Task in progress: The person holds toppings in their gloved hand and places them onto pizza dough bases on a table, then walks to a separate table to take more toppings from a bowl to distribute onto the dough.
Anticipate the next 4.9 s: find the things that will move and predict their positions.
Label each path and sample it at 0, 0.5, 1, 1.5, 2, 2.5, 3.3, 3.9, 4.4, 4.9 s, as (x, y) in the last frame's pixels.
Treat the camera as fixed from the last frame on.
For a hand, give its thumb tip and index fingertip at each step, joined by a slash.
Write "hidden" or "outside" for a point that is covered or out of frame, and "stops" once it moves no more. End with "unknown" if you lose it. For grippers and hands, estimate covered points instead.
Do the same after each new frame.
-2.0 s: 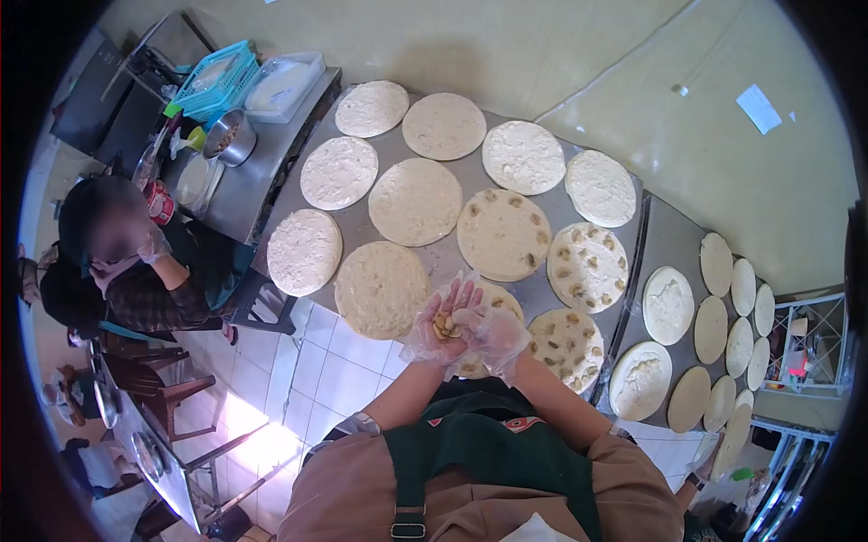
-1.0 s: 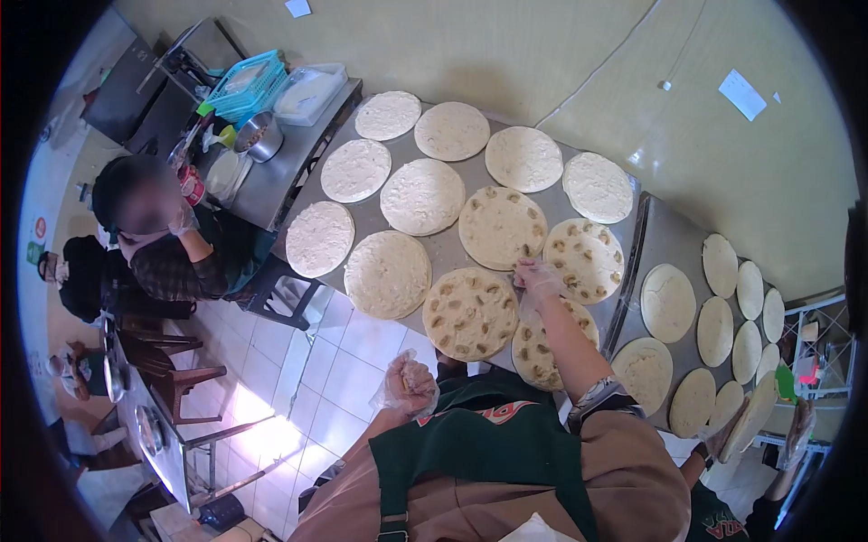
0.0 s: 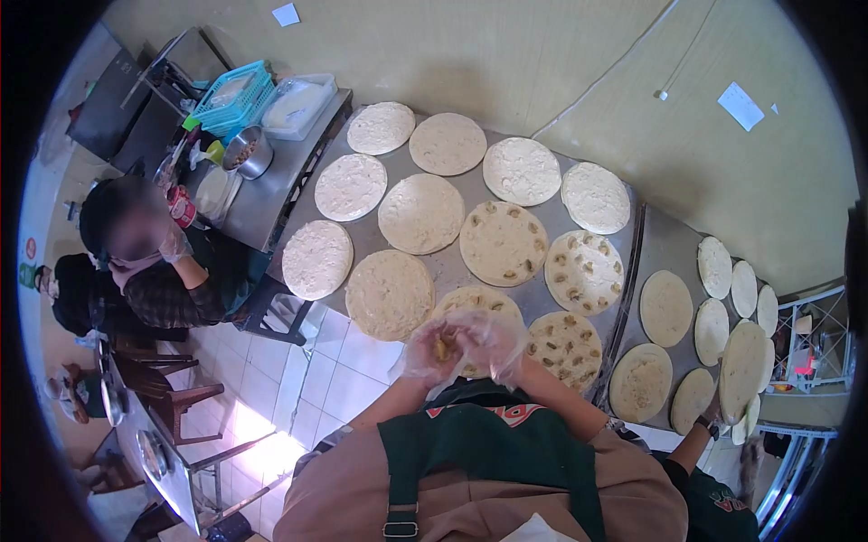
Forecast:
small handful of mushroom slices: (442, 347) (464, 352) (485, 357) (487, 358) (478, 356) (421, 360) (409, 334) (434, 305) (410, 306) (408, 300)
left hand: (434, 318)/(450, 319) (459, 317)/(483, 308) (468, 329)/(489, 324) (475, 333)/(494, 328) (474, 331)/(480, 332) (414, 333)/(423, 333) (403, 310)/(410, 311) (434, 279)/(442, 278) (395, 288)/(411, 283) (386, 282)/(411, 272)
right hand: (460, 337)/(451, 319) (468, 355)/(461, 345) (499, 340)/(494, 327) (513, 334)/(508, 322) (506, 325)/(500, 316) (494, 272)/(496, 265) (484, 260)/(484, 255) (437, 281)/(437, 277) (471, 236)/(473, 234) (473, 235)/(477, 231)

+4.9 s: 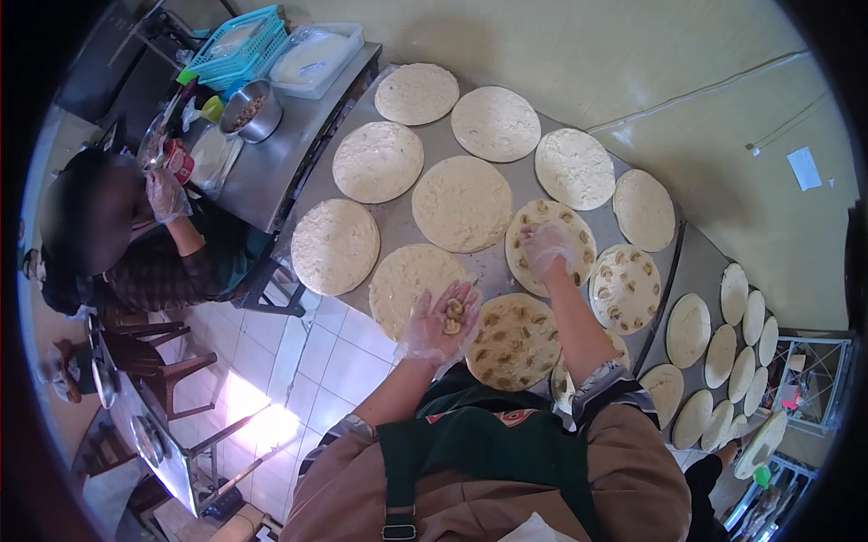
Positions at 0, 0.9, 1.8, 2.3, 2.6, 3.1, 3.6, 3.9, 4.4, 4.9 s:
small handful of mushroom slices: (453, 316) hidden hidden hidden hidden (499, 329) (508, 315) (517, 315) hidden hidden
left hand: (427, 291)/(457, 283) (494, 305)/(518, 302) (487, 308)/(489, 333) (486, 316)/(488, 339) (469, 317)/(492, 328) (459, 300)/(511, 290) (474, 299)/(510, 292) (489, 305)/(509, 301) (490, 305)/(493, 298) (456, 301)/(460, 292)
right hand: (523, 238)/(526, 233) (515, 330)/(510, 316) (603, 319)/(596, 310) (629, 312)/(625, 300) (595, 284)/(590, 273) (532, 317)/(523, 303) (513, 313)/(503, 302) (509, 312)/(506, 296) (557, 257)/(555, 254) (562, 244)/(564, 242)

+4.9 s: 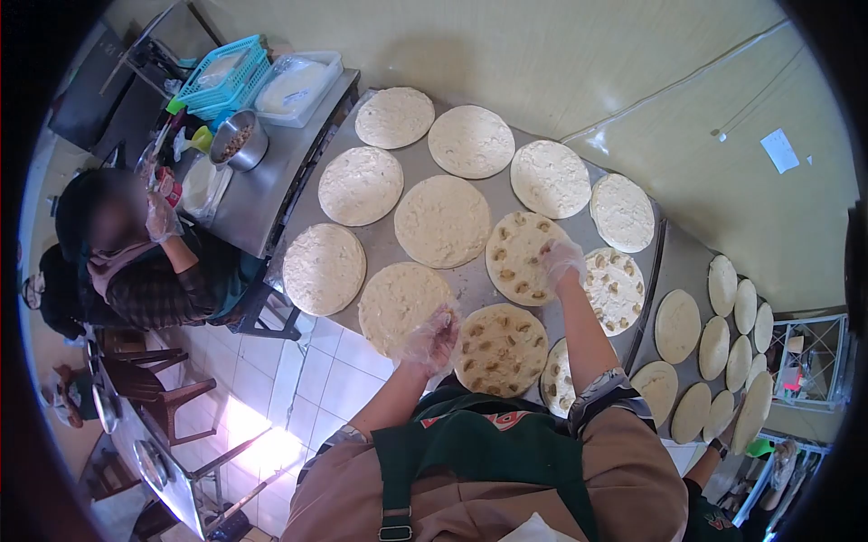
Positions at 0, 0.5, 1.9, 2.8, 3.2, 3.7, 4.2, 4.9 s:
left hand: (439, 314)/(443, 305) (426, 309)/(429, 301) (364, 297)/(390, 286) (338, 304)/(361, 289) (338, 307)/(362, 291) (347, 298)/(375, 283) (419, 345)/(456, 328) (537, 475)/(545, 472)
right hand: (540, 253)/(542, 251) (505, 246)/(504, 245) (486, 212)/(482, 205) (488, 202)/(488, 201) (482, 211)/(484, 210) (527, 248)/(530, 248) (551, 393)/(550, 385) (549, 496)/(552, 489)

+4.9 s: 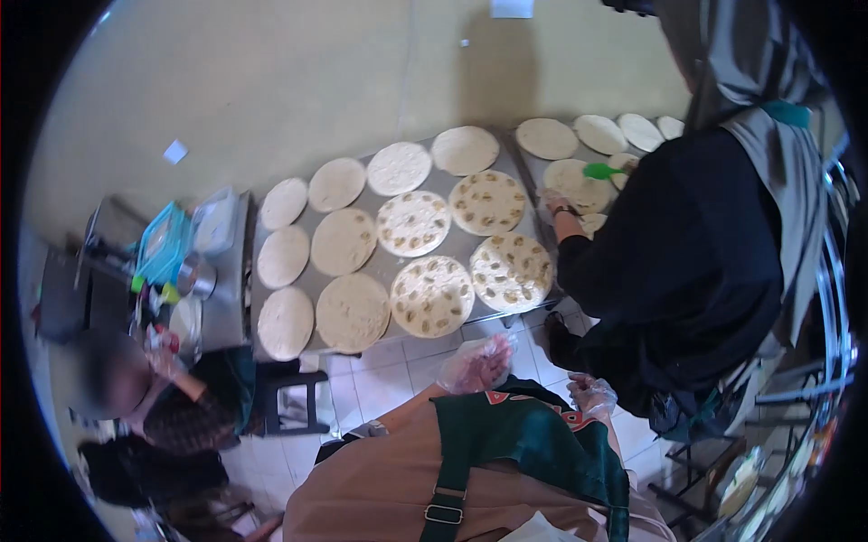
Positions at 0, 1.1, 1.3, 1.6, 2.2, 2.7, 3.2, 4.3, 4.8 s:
left hand: (491, 341)/(504, 339) (640, 537)/outside outside outside outside outside outside outside outside
right hand: (572, 383)/(570, 376) outside outside outside outside outside outside outside outside

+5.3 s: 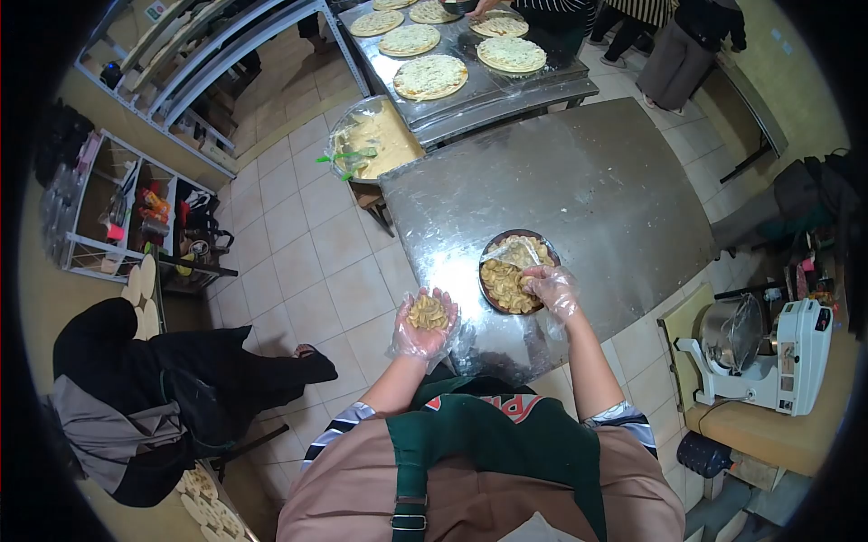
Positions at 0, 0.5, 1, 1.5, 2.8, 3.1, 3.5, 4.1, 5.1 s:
large handful of mushroom slices: (429, 313) (421, 338) (405, 372) (353, 442) outside outside outside outside outside
left hand: (408, 297)/(422, 292) (401, 322)/(415, 317) (380, 359)/(394, 352) (331, 436)/(335, 431) outside outside outside outside outside
right hand: (524, 283)/(521, 275) (517, 292)/(514, 288) (524, 280)/(515, 270) (426, 341)/(422, 329) (229, 507)/(230, 505) (211, 504)/(212, 502) (193, 494)/(193, 491) (180, 477)/(181, 476) (177, 467)/(176, 467)

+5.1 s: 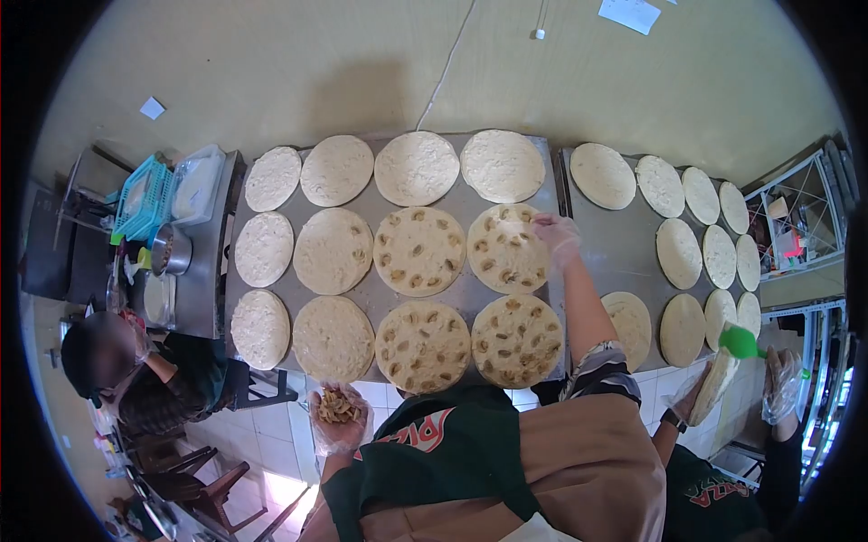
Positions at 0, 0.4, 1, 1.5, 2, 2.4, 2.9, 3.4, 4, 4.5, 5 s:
large handful of mushroom slices: (338, 405) (340, 400) (338, 407) (335, 410) (342, 404) (342, 406) (341, 407) (351, 383) (374, 351) (380, 348) (397, 343)
left hand: (313, 392)/(324, 386) (318, 385)/(331, 380) (315, 392)/(326, 387) (313, 394)/(324, 390) (321, 386)/(332, 384) (321, 390)/(332, 385) (320, 393)/(331, 389) (327, 370)/(342, 359) (351, 333)/(368, 319) (356, 331)/(371, 318) (381, 327)/(397, 317)
right hand: (532, 231)/(530, 222) (551, 248)/(547, 236) (542, 250)/(545, 248) (541, 244)/(550, 243) (559, 266)/(555, 253) (560, 270)/(554, 252) (537, 268)/(538, 249) (511, 269)/(510, 253) (382, 354)/(376, 340) (392, 344)/(386, 331) (403, 364)/(400, 351)

